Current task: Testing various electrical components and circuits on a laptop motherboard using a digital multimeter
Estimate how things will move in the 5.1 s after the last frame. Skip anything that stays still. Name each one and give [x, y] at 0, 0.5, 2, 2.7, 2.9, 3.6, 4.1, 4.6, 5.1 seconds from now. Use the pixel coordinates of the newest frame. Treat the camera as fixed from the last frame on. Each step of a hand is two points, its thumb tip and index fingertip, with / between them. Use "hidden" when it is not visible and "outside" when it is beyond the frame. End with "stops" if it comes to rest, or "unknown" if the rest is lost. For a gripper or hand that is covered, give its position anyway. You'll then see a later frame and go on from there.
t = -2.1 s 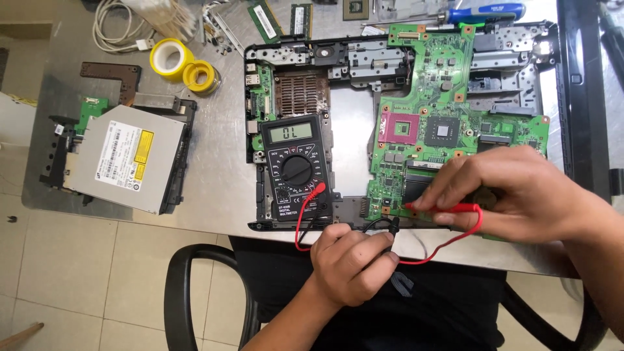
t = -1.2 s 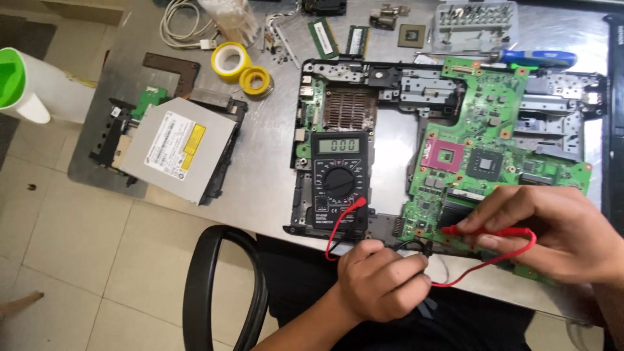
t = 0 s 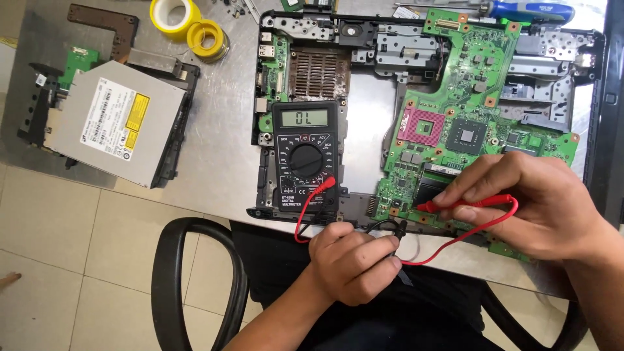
left hand: [382, 262]/[394, 261] [384, 261]/[394, 260] [381, 277]/[390, 261] [383, 261]/[393, 261] stops

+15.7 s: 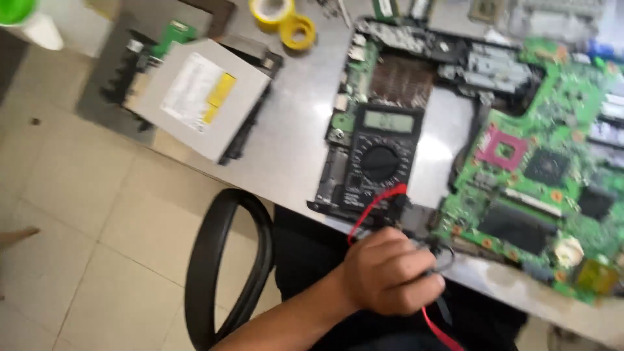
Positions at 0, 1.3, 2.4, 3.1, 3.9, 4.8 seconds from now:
red multimeter probe: hidden [501, 246] [499, 257] [493, 255] [497, 260] [489, 256]
black multimeter probe: [433, 253] [436, 258] [440, 261] [438, 264] [432, 278] [428, 272]
left hand: [427, 277]/[433, 283] [426, 280]/[438, 288] [437, 280]/[447, 289] [438, 289]/[448, 287] [432, 291]/[440, 298] [424, 287]/[433, 297]

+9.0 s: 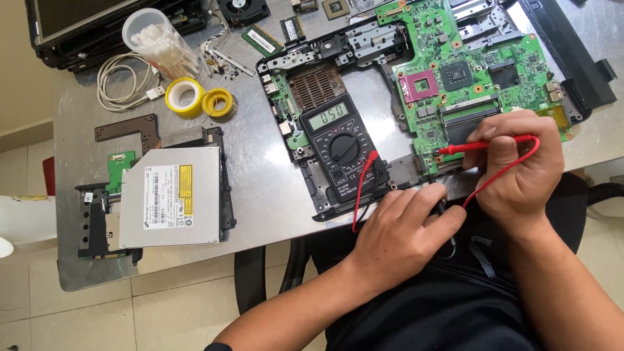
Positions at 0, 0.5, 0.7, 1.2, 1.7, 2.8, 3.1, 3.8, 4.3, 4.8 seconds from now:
left hand: [442, 211]/[458, 211] [442, 208]/[460, 208] [441, 206]/[459, 206] [444, 209]/[465, 206] [445, 209]/[466, 202] [445, 205]/[469, 199] [442, 203]/[469, 199] [438, 202]/[466, 196] stops

